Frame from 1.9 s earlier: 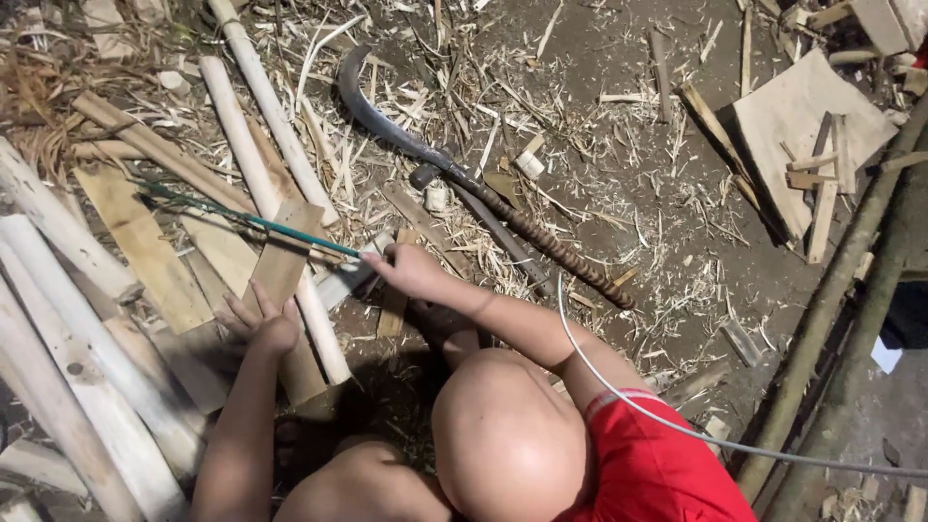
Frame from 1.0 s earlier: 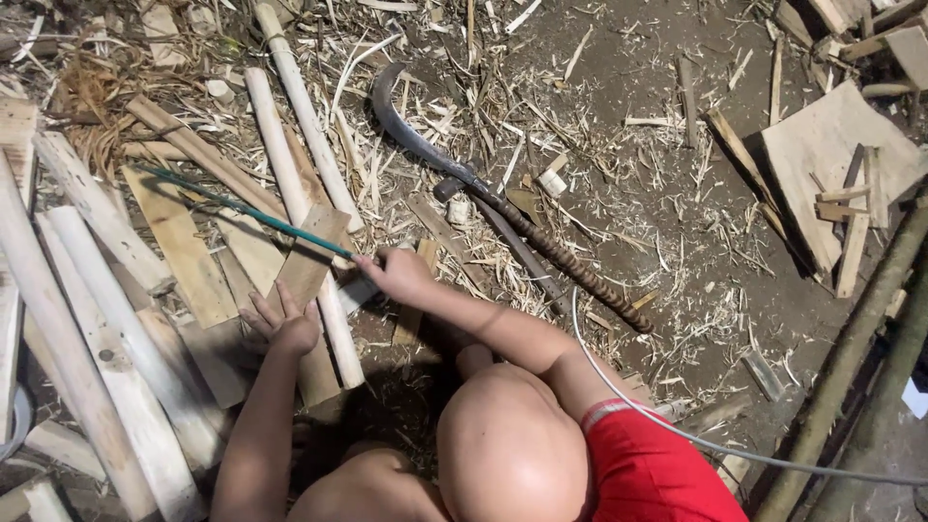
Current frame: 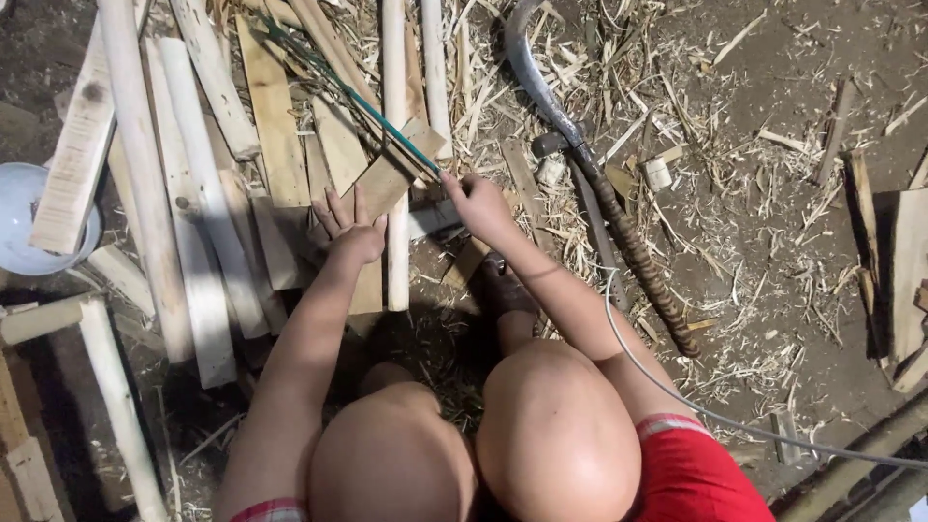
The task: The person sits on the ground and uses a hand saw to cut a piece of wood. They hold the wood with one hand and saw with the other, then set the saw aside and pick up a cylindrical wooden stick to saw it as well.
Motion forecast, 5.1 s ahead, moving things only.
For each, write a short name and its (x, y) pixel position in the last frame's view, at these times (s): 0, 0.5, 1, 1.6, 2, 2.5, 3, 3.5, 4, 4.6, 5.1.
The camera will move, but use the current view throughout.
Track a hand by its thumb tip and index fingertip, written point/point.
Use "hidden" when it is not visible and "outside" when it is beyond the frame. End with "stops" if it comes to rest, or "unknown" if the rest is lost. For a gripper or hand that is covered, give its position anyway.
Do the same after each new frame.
green-framed hacksaw: (365, 107) (417, 156) (391, 134) (376, 130) (424, 151) (436, 169) (413, 165) (424, 151) (440, 160) (432, 158) (379, 122)
left hand: (382, 211)/(355, 185) (382, 210)/(355, 184) (382, 211)/(357, 184) (379, 210)/(353, 185) (381, 209)/(356, 184) (378, 208)/(352, 183) (371, 201)/(341, 179) (372, 209)/(350, 180) (371, 205)/(336, 181) stops
right hand: (444, 176)/(456, 203) (496, 228)/(504, 248) (468, 205)/(478, 231) (446, 190)/(460, 214) (504, 221)/(513, 245) (518, 241)/(527, 264) (509, 228)/(520, 247) (513, 215)/(534, 252) (525, 242)/(535, 269) (517, 231)/(526, 265) (439, 167)/(450, 189)

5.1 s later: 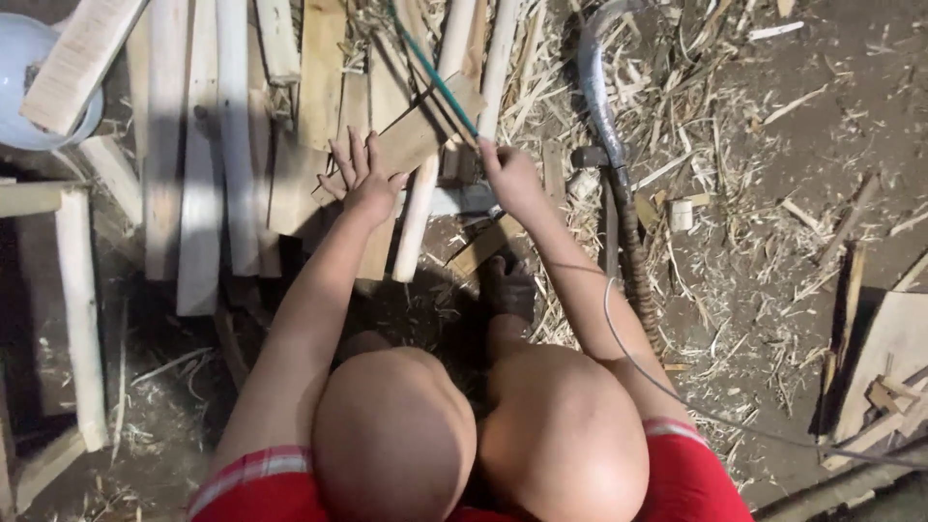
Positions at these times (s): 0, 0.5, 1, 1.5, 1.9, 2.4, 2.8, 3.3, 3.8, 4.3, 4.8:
green-framed hacksaw: (434, 75) (484, 139) (429, 77) (464, 97) (462, 106) (442, 51) (502, 152) (455, 85) (481, 132) (452, 87) (481, 124)
right hand: (484, 139)/(485, 165) (551, 228)/(548, 251) (494, 168)/(498, 192) (531, 188)/(531, 216) (525, 197)/(524, 218) (500, 143)/(497, 175) (565, 248)/(559, 269) (512, 169)/(506, 193) (552, 218)/(550, 243) (508, 163)/(508, 185) (550, 211)/(547, 239)

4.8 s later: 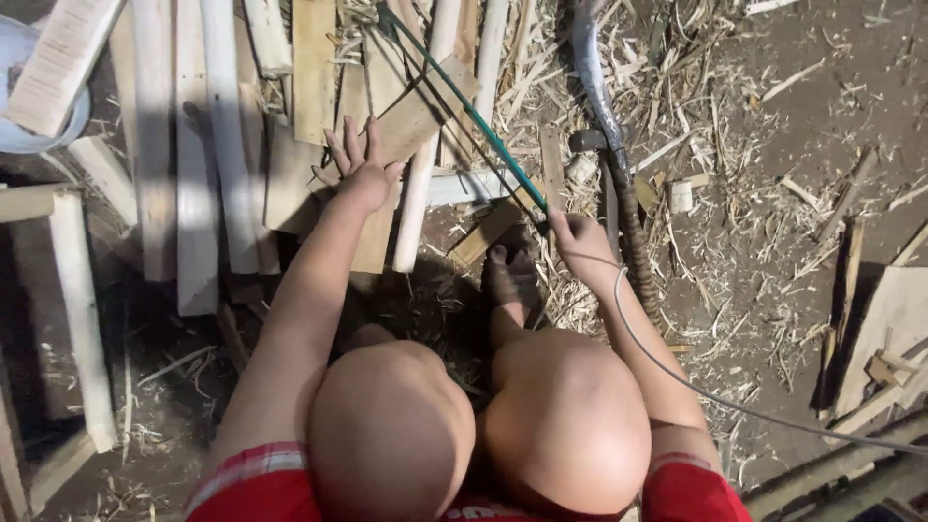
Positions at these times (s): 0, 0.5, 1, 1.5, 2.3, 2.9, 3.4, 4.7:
green-framed hacksaw: (480, 123) (447, 118) (431, 52) (485, 134) (484, 134) (483, 105) (495, 141) (449, 58)
right hand: (550, 210)/(548, 238) (508, 193)/(512, 219) (494, 138)/(493, 174) (548, 231)/(548, 269) (551, 236)/(548, 267) (556, 194)/(559, 234) (557, 243)/(549, 269) (502, 142)/(500, 173)

